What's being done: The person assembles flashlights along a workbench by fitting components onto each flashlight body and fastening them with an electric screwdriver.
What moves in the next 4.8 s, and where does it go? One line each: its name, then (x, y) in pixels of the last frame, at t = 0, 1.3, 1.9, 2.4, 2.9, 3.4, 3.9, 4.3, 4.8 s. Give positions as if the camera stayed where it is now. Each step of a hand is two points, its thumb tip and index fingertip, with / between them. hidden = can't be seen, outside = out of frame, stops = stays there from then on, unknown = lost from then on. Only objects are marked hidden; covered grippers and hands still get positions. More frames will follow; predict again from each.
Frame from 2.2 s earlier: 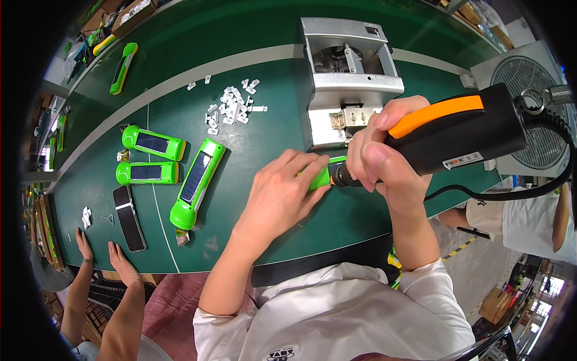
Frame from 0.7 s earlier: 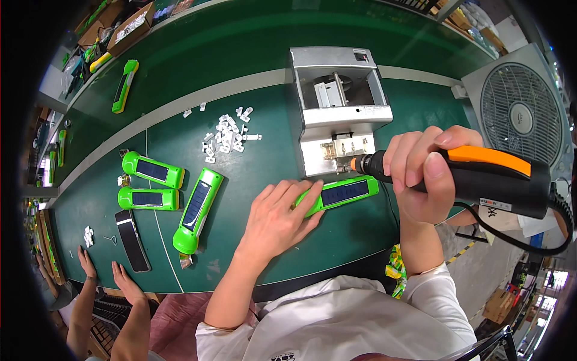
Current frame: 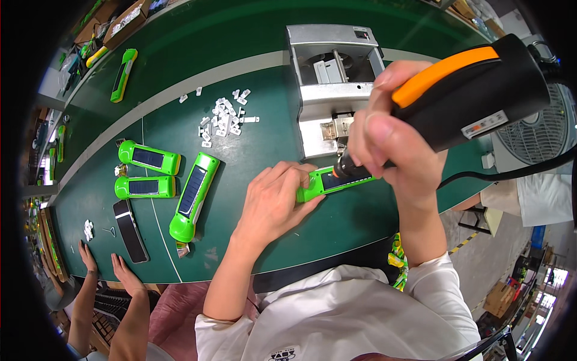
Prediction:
black and orange electric screwdriver: (446, 106) (384, 123) (496, 244) (489, 248) (488, 207) (493, 149) (474, 137) (456, 93) (465, 110)
green solar flashlight: (332, 180) (321, 199) (394, 223) (450, 183) (450, 183) hidden hidden hidden hidden
green solar flashlight: (123, 75) (123, 75) (123, 75) (123, 75) (125, 70) (208, 208) (308, 207) (330, 199) (310, 195)
left hand: (316, 195)/(299, 185) (314, 193)/(298, 178) (358, 199)/(340, 183) (239, 102)/(232, 114) (126, 81)/(111, 77) (239, 168)/(166, 189) (349, 216)/(357, 179) (366, 197)/(362, 168) (338, 206)/(342, 182)
right hand: (372, 118)/(374, 74) (309, 159)/(321, 134) (463, 257)/(471, 231) (461, 267)/(473, 241) (466, 207)/(476, 185) (473, 134)/(471, 109) (429, 115)/(435, 92) (387, 93)/(391, 61) (418, 113)/(415, 80)

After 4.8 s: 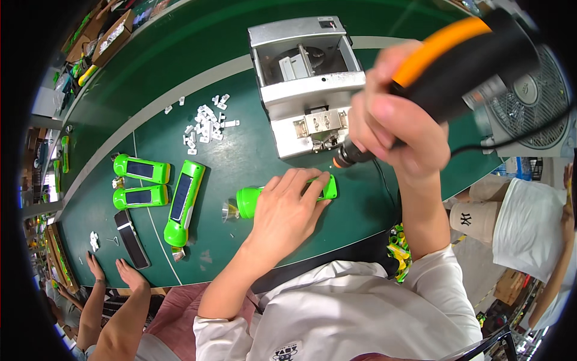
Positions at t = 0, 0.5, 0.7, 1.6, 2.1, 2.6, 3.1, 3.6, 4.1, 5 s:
black and orange electric screwdriver: (437, 88) (444, 162) (435, 168) (419, 195) (410, 203) (448, 140) (383, 36) (427, 123) (411, 128) (462, 159)
green solar flashlight: (287, 195) (288, 194) (287, 194) (284, 196) (284, 195) (285, 192) (285, 192) (285, 194) (285, 194) (298, 190)
left hand: (325, 203)/(326, 179) (326, 198)/(325, 174) (327, 197)/(325, 173) (325, 198)/(326, 173) (325, 199)/(325, 175) (331, 197)/(328, 174) (331, 197)/(321, 181) (329, 195)/(322, 176) (330, 196)/(319, 183) (341, 191)/(333, 176)
right hand: (379, 99)/(373, 63) (392, 176)/(412, 136) (382, 180)/(403, 142) (352, 200)/(373, 197) (364, 212)/(378, 189) (433, 132)/(442, 93) (313, 69)/(314, 37) (368, 129)/(374, 95) (345, 138)/(360, 116) (427, 137)/(448, 94)

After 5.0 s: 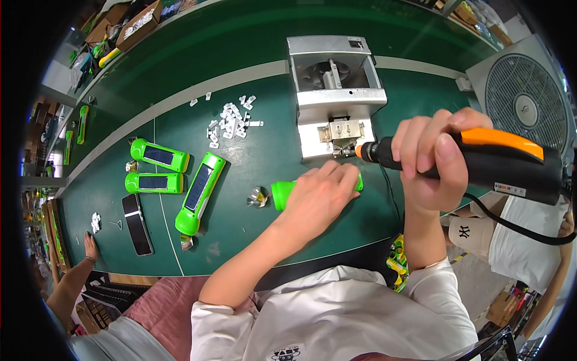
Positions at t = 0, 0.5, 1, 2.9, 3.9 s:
black and orange electric screwdriver: (464, 162) (405, 66) (420, 156) (440, 179) (389, 57)
green solar flashlight: (317, 189) (322, 184) (332, 180) (334, 178) (340, 175)
left hand: (353, 196)/(348, 181) (303, 201)/(306, 172) (320, 194)/(323, 171) stops
right hand: (438, 144)/(455, 112) (354, 72)/(352, 49) (362, 160)/(376, 131) (417, 178)/(434, 148) (350, 68)/(344, 45)

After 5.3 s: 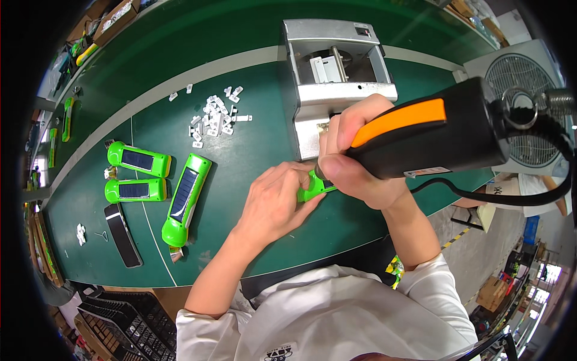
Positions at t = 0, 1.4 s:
black and orange electric screwdriver: (406, 140) (510, 256)
green solar flashlight: (326, 180) (430, 158)
left hand: (318, 194)/(302, 183) (425, 167)/(431, 142)
right hand: (319, 162)/(342, 136) (489, 265)/(497, 240)

